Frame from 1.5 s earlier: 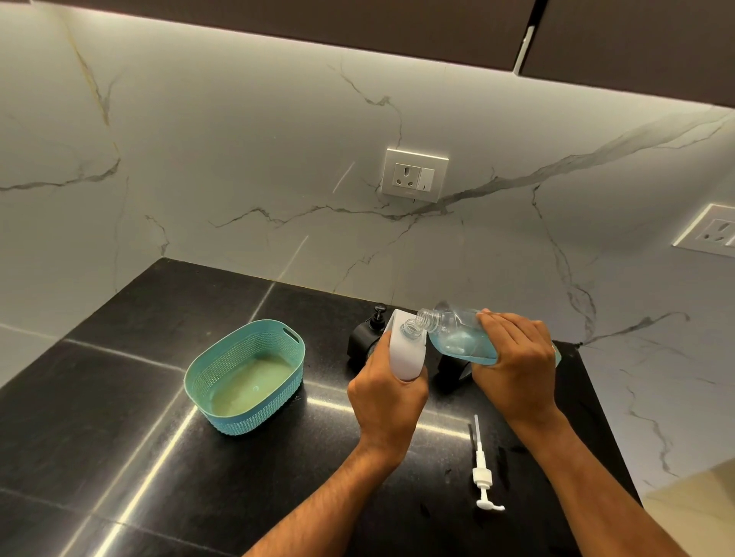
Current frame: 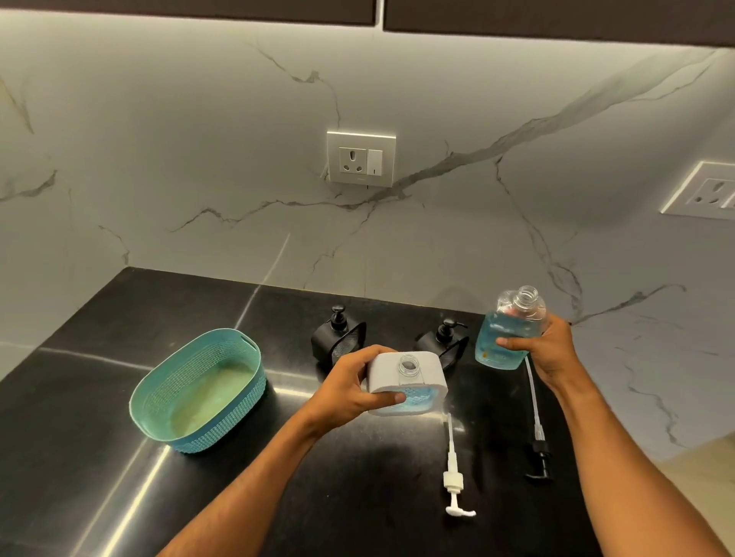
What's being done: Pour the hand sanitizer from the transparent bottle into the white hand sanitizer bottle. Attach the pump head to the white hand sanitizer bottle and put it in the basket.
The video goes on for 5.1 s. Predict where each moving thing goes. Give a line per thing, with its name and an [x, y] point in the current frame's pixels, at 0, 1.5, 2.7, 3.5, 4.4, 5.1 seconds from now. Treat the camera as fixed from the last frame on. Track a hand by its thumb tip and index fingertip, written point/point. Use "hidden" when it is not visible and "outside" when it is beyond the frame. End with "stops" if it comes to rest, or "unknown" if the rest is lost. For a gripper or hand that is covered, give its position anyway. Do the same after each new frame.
white sanitizer bottle: [407, 384] [418, 384] [386, 441] [363, 447] [352, 448] [344, 447]
white pump head: [454, 480] [454, 480] [452, 481] [418, 418] [358, 429] [357, 428]
left hand: [405, 389]/[402, 353] [418, 387]/[415, 355] [382, 453]/[383, 413] [359, 461]/[362, 422] [353, 462]/[358, 421] [358, 455]/[360, 420]
right hand: [500, 344]/[509, 313] [502, 353]/[503, 315] [438, 472]/[459, 455] [410, 427]/[414, 408] [358, 440]/[350, 418] [339, 452]/[360, 405]

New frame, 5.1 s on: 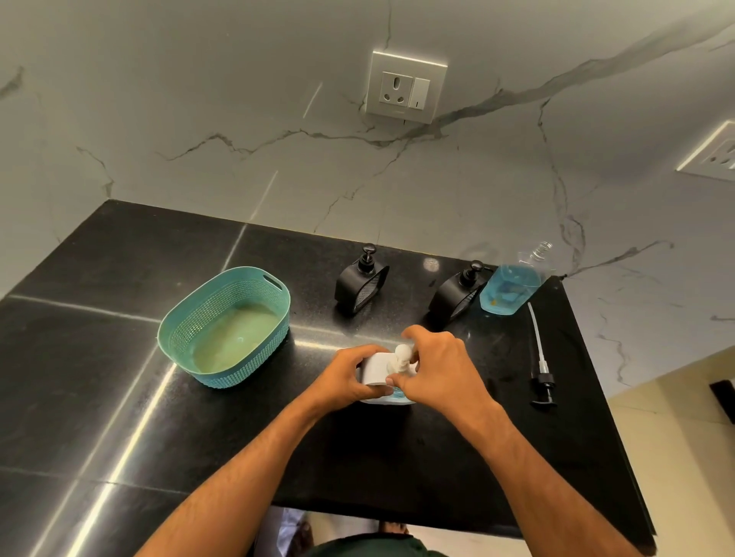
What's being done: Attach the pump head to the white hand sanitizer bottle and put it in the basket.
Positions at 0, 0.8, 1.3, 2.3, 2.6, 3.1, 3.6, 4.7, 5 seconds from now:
white sanitizer bottle: [384, 378] [386, 379] [384, 378] [382, 378] [383, 377] [383, 378] [392, 378] [261, 281] [236, 284]
white pump head: [402, 359] [402, 357] [402, 356] [402, 357] [402, 358] [403, 357] [401, 361] [267, 251] [238, 254]
left hand: [399, 385]/[397, 354] [393, 389]/[395, 356] [393, 390]/[395, 355] [394, 389]/[396, 355] [395, 390]/[397, 353] [396, 390]/[399, 352] [392, 391]/[393, 353] [239, 280]/[262, 241] [216, 282]/[242, 247]
right hand: [386, 381]/[402, 339] [381, 379]/[404, 354] [383, 374]/[397, 344] [390, 371]/[390, 337] [389, 372]/[388, 339] [390, 370]/[400, 365] [391, 390]/[402, 347] [270, 294]/[286, 269] [241, 294]/[258, 278]

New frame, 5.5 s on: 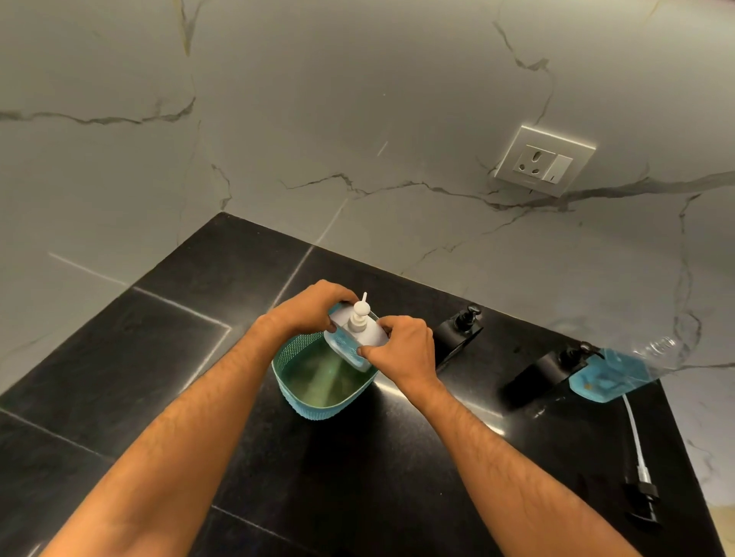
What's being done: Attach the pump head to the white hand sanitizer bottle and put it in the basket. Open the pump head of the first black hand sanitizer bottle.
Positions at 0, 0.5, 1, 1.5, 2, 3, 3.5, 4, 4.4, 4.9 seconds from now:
white sanitizer bottle: [355, 338] [357, 333] [359, 333] [358, 333] [360, 334] [370, 336] stops
black sanitizer bottle: [456, 336] [456, 336] [456, 336] [456, 336] [456, 336] [455, 341] [450, 336] [462, 359] [487, 406] [504, 440]
black pump head: [469, 317] [469, 317] [469, 317] [469, 317] [469, 317] [468, 318] [457, 317] [470, 340] [501, 390] [521, 427]
left hand: [332, 333]/[355, 306] [334, 337]/[354, 306] [338, 331]/[356, 301] [338, 329]/[357, 298] [344, 331]/[354, 295] [460, 353]/[452, 311] [463, 355]/[447, 325] [470, 377]/[463, 345] [486, 423]/[489, 390] [504, 454]/[508, 420]
right hand: [357, 348]/[371, 334] [370, 344]/[376, 322] [373, 340]/[381, 322] [371, 339]/[381, 320] [369, 341]/[381, 319] [481, 354]/[504, 325] [471, 348]/[483, 313] [489, 372]/[499, 343] [517, 433]/[531, 401] [521, 458]/[547, 429]

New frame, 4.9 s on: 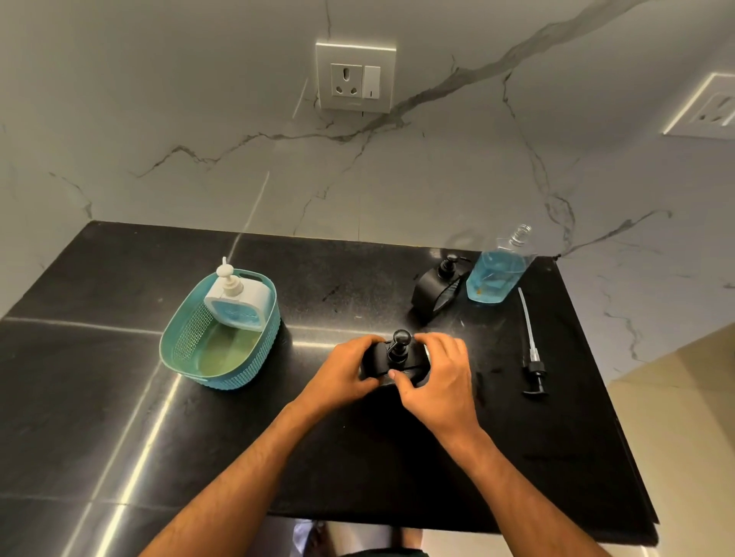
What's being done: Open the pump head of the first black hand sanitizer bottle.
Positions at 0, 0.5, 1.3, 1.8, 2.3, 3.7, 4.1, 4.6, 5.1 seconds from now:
black sanitizer bottle: [396, 363] [387, 362] [382, 361] [381, 360] [394, 367] [390, 359] [395, 349] [401, 325] [400, 308]
black pump head: [400, 347] [400, 348] [397, 351] [398, 346] [430, 336] [453, 390] [453, 385] [443, 404] [443, 404]
left hand: [384, 376]/[386, 344] [403, 376]/[393, 344] [395, 377]/[392, 350] [398, 377]/[395, 346] [385, 380]/[389, 347] [401, 387]/[382, 349] [410, 372]/[388, 335] [421, 345]/[398, 313] [424, 325]/[401, 295]
right hand: [392, 375]/[414, 342] [394, 365]/[398, 349] [389, 369]/[386, 317] [391, 359]/[392, 324] [417, 349]/[418, 320] [439, 400]/[451, 383] [437, 390]/[456, 371] [486, 315]/[514, 289] [499, 279]/[526, 249]

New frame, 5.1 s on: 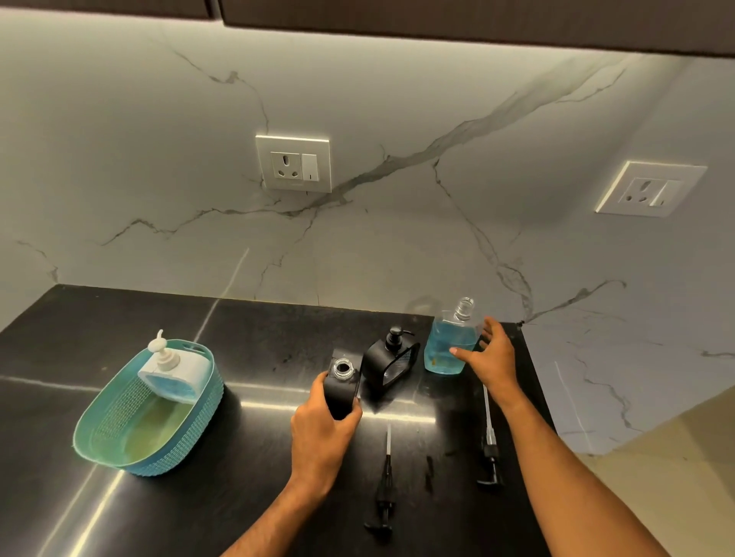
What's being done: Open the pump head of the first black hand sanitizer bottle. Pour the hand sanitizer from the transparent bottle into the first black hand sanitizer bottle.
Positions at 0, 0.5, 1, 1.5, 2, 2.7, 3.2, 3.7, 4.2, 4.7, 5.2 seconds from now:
transparent bottle of blue sanitizer: [451, 341] [452, 344] [467, 347] [448, 375] [392, 397] [387, 405] [395, 398] [395, 393] [399, 390] [399, 388] [395, 384]
black sanitizer bottle: [341, 385] [339, 372] [335, 372] [317, 388] [310, 406] [306, 412] [304, 409] [303, 407] stops
left hand: [362, 406]/[340, 372] [360, 391]/[334, 358] [355, 390]/[330, 361] [340, 407]/[311, 370] [330, 432]/[299, 386] [320, 445]/[291, 396] [319, 440]/[287, 388] [319, 437]/[287, 385] [321, 433]/[289, 382] [321, 433]/[289, 381] [318, 427]/[285, 377]
right hand: [451, 352]/[480, 320] [440, 357]/[458, 332] [449, 351]/[476, 334] [424, 383]/[455, 359] [384, 415]/[412, 380] [376, 425]/[393, 383] [378, 421]/[390, 378] [379, 417]/[390, 373] [386, 414]/[394, 371] [385, 410]/[393, 368] [382, 406]/[389, 364]

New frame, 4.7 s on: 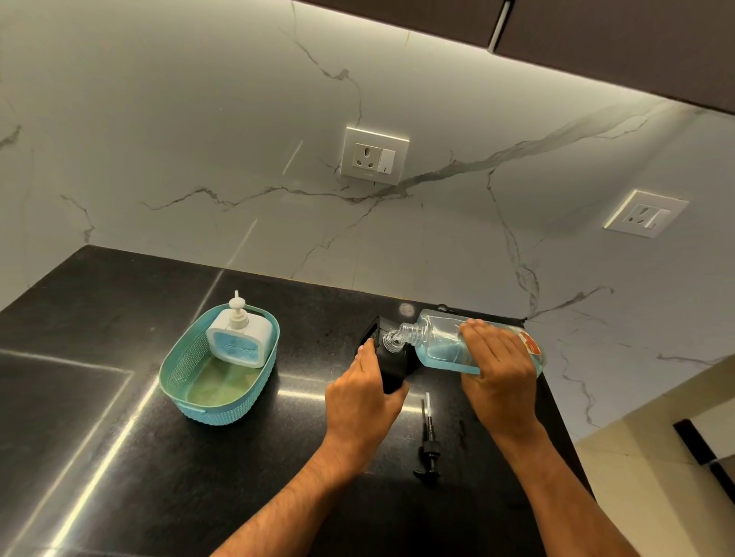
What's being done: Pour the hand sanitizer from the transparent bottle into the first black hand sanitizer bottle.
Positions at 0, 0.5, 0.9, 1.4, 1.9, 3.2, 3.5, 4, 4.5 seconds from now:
transparent bottle of blue sanitizer: [472, 346] [470, 342] [468, 341] [470, 341] [472, 342] [468, 340] [467, 340] [455, 345] [482, 348]
left hand: [407, 379]/[374, 337] [406, 374]/[371, 333] [404, 374]/[370, 333] [405, 379]/[370, 338] [406, 379]/[372, 339] [403, 378]/[370, 337] [401, 376]/[369, 336] [405, 378]/[377, 339] [399, 380]/[391, 346]
right hand: [455, 365]/[468, 329] [454, 361]/[466, 325] [453, 360]/[465, 324] [456, 359]/[466, 324] [455, 360]/[468, 323] [455, 360]/[464, 321] [454, 361]/[462, 323] [447, 366]/[461, 328] [460, 360]/[484, 332]

